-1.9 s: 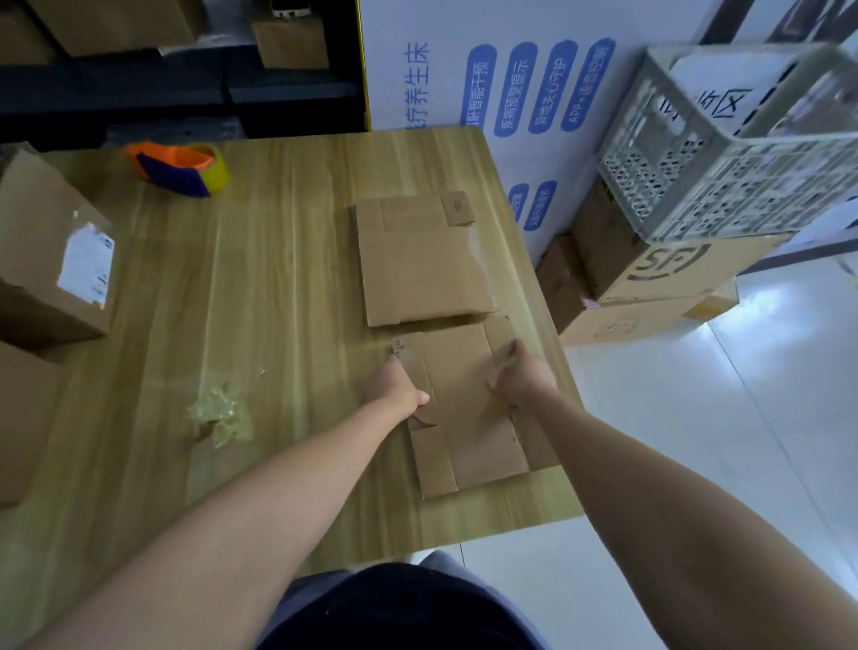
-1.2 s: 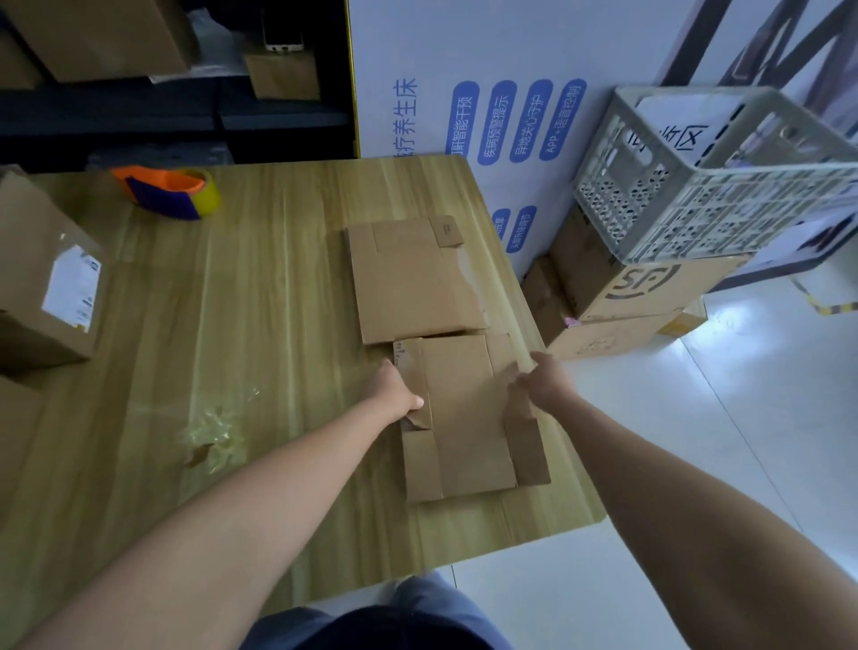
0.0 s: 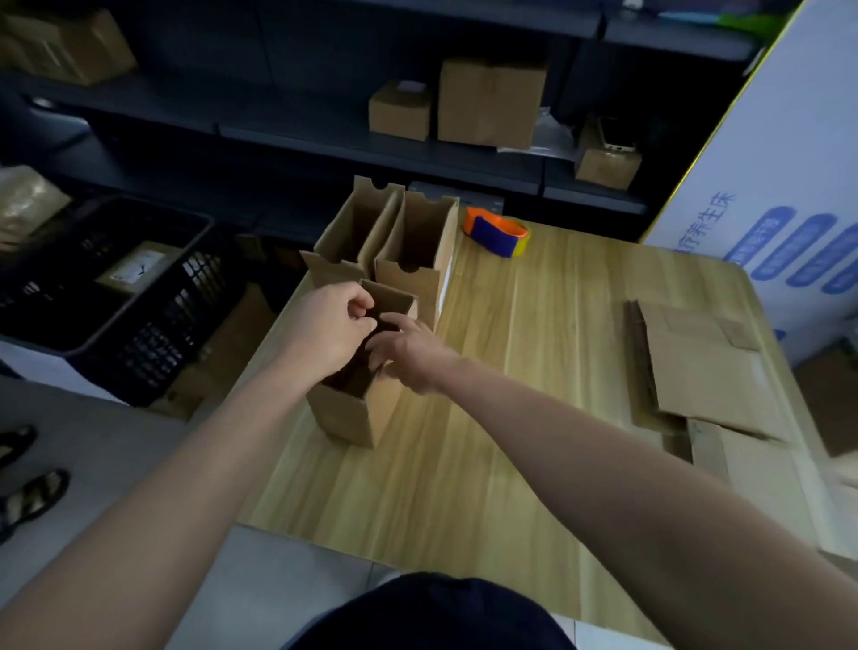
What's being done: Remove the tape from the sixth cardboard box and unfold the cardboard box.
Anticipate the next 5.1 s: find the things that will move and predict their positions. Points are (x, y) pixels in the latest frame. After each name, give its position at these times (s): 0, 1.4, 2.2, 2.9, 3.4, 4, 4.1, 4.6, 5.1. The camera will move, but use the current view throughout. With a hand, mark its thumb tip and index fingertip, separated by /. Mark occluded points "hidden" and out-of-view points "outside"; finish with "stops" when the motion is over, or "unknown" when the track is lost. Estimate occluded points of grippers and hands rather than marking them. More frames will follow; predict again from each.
plain brown cardboard box: (359, 373) (663, 362) (653, 429) (659, 435) stops
strip of clear tape: hidden hidden hidden hidden hidden hidden hidden (664, 388) (651, 415)
left hand: (373, 316)/(373, 296) (723, 369)/(676, 282) (701, 405)/(689, 375) (703, 390)/(713, 386) (708, 392)/(713, 393) (703, 381)/(708, 393) (698, 386)/(706, 396) (647, 356)/(665, 361) (657, 407)/(653, 412)
right hand: (385, 373)/(367, 370) (816, 361)/(828, 343) (711, 447)/(738, 366) (715, 453)/(746, 373) (716, 451)/(747, 375) (715, 450)/(746, 375) (714, 449)/(744, 374) (715, 449)/(740, 375) (706, 457)/(715, 366)

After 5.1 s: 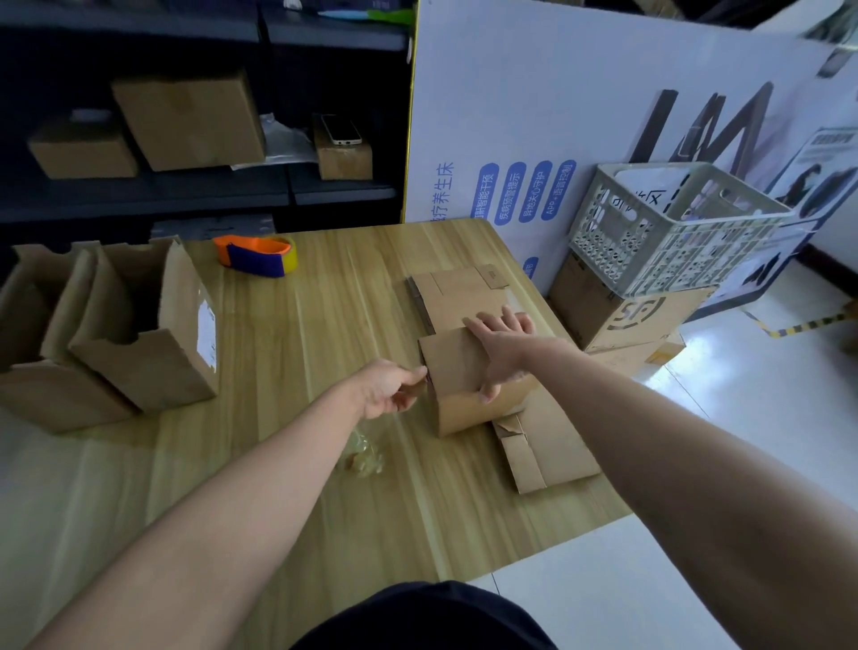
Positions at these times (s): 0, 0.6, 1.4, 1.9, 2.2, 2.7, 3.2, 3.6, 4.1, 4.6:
plain brown cardboard box: (472, 379) (453, 354) (490, 370) (486, 376) stops
strip of clear tape: (424, 382) (459, 323) (449, 327) (443, 329) (398, 326) (438, 333) (325, 358) (365, 452) (352, 441) hidden
left hand: (427, 373)/(424, 380) (437, 325)/(443, 320) (484, 341)/(436, 321) (421, 332)/(420, 339) (392, 329)/(385, 318) (440, 339)/(433, 332) (307, 344)/(309, 338) (369, 459)/(374, 413) (346, 450)/(351, 415) (391, 363)/(391, 354)
right hand: (476, 396)/(461, 316) (469, 374)/(482, 294) (510, 384)/(526, 298) (493, 393)/(497, 324) (491, 394)/(497, 324) stops

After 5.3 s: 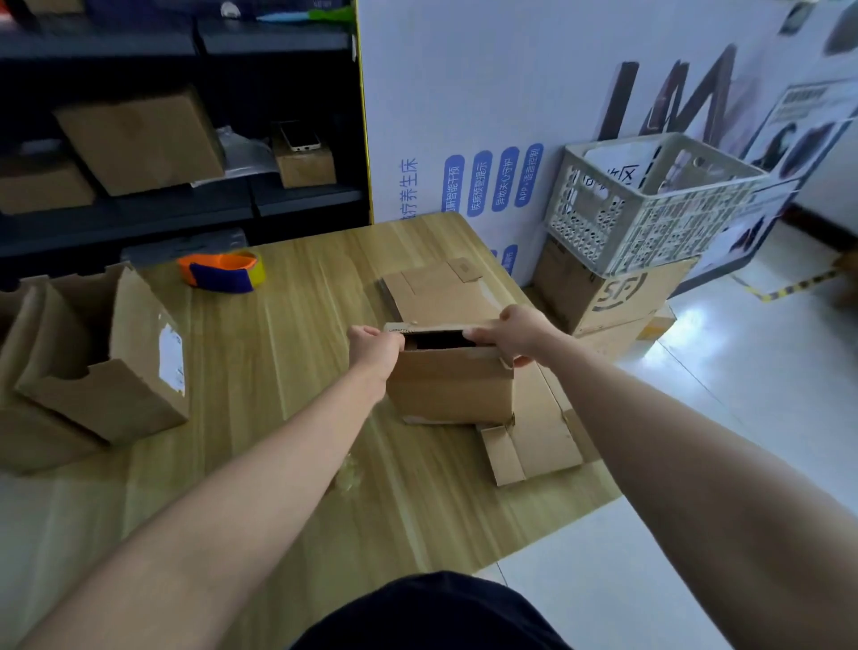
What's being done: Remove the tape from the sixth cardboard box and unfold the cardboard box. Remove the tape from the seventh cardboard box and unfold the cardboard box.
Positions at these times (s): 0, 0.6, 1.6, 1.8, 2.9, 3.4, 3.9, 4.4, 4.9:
plain brown cardboard box: (450, 375) (440, 338) (354, 338) (328, 337) (339, 347) (346, 321) (354, 334) (343, 329) (343, 329)
left hand: (395, 344)/(381, 335) (391, 343)/(377, 296) (307, 333)/(298, 327) (233, 315)/(247, 314) (282, 345)/(256, 343) (308, 344)/(275, 330) (324, 360)/(286, 346) (289, 318)/(277, 302) (69, 314)/(69, 279)
right hand: (461, 329)/(498, 333) (455, 321)/(501, 277) (417, 301)/(381, 296) (398, 314)/(363, 315) (384, 333)/(404, 335) (381, 322)/(397, 328) (402, 335)/(399, 337) (353, 308)/(348, 300) (100, 336)/(100, 310)

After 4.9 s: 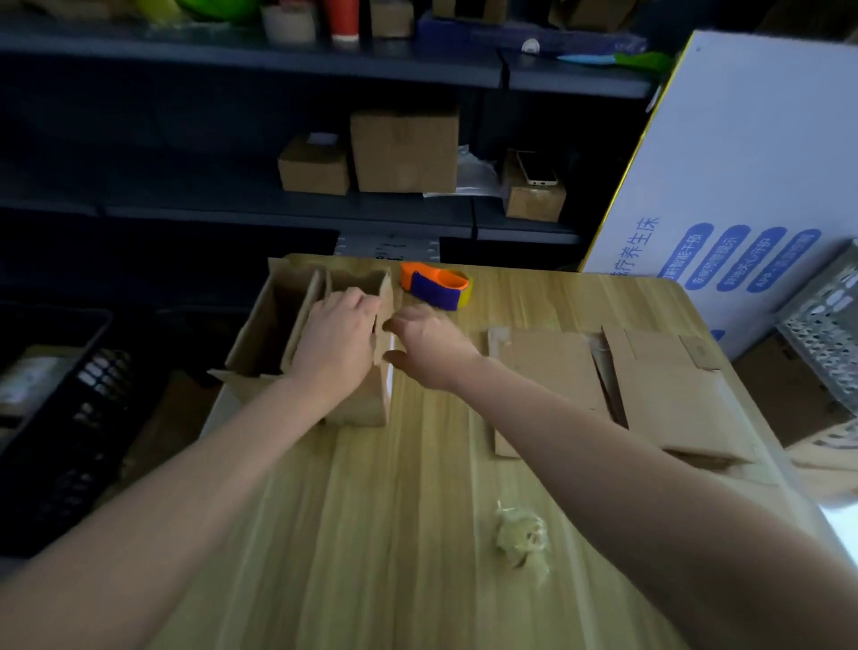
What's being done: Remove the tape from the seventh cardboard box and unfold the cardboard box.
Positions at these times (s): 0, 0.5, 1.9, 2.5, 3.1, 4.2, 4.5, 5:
cardboard box with white label: (351, 355) (363, 352) (431, 419) (431, 415) (432, 417) stops
left hand: (375, 327)/(381, 294) (308, 373)/(323, 334) (404, 440)/(383, 369) (380, 397)/(372, 387) (381, 394)/(383, 370) (379, 380)/(382, 374) (377, 377)/(376, 379) (374, 376)/(374, 378)
right hand: (383, 350)/(384, 322) (377, 359)/(366, 346) (429, 440)/(434, 348) (427, 430)/(432, 339) (427, 431)/(433, 343) (426, 442)/(434, 349) stops

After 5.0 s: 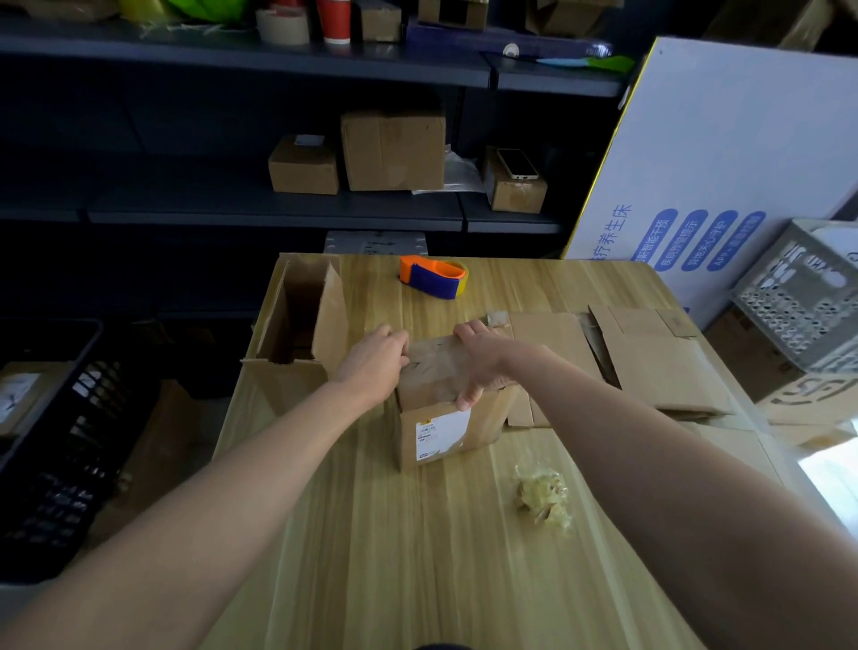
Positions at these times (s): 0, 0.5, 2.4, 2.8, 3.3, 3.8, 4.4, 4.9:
cardboard box with white label: (452, 399) (450, 399) (466, 408) (455, 382) (457, 384) (454, 375) (448, 385) (426, 389)
strip of clear tape: hidden hidden hidden hidden hidden (401, 343) (385, 369) (431, 351)
left hand: (403, 354)/(403, 356) (395, 355)/(395, 357) (446, 435)/(434, 360) (442, 377)/(430, 327) (449, 335)/(451, 339) (389, 307)/(397, 317) (387, 343)/(390, 364) (428, 356)/(427, 344)
right hand: (458, 408)/(455, 329) (457, 407)/(454, 327) (506, 346)/(503, 340) (477, 395)/(465, 314) (474, 392)/(464, 316) (470, 390)/(456, 313) (450, 408)/(432, 308) (432, 384)/(437, 289)

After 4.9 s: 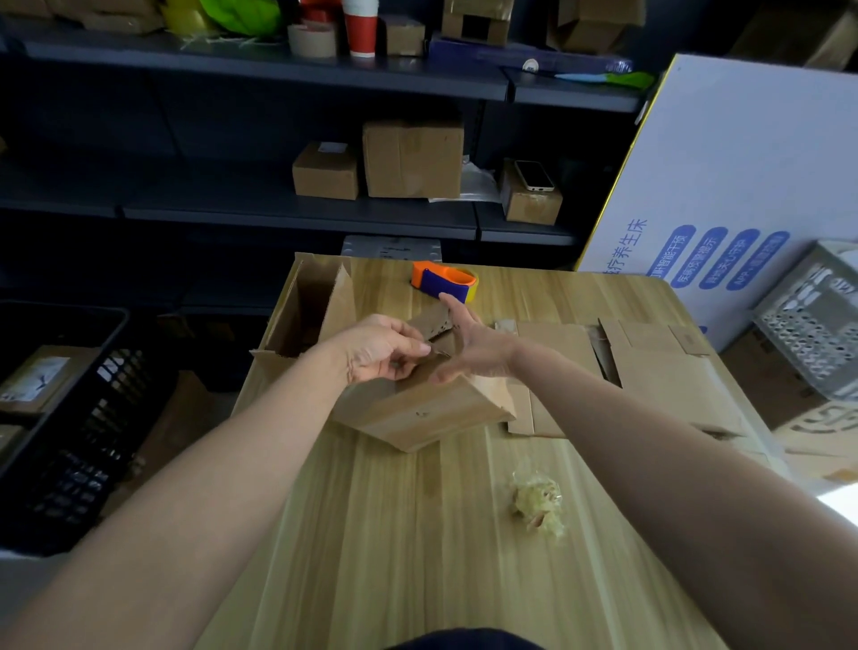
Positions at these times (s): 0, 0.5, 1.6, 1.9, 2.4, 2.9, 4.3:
cardboard box with white label: (424, 389) (437, 382) (441, 407) (438, 406) (499, 360) (551, 361) (601, 374)
strip of clear tape: (430, 351) (390, 372) (375, 331) (375, 350) (423, 331) (478, 332) (535, 494)
left hand: (427, 356)/(426, 345) (388, 344)/(401, 328) (370, 332)/(368, 327) (363, 340)/(351, 326) (417, 328)/(414, 341) (475, 332)/(476, 331) (529, 466)/(519, 451)
right hand: (429, 384)/(440, 292) (476, 370)/(464, 308) (444, 425)/(443, 339) (432, 425)/(427, 329) (491, 390)/(482, 295) (544, 398)/(550, 300) (603, 413)/(614, 320)

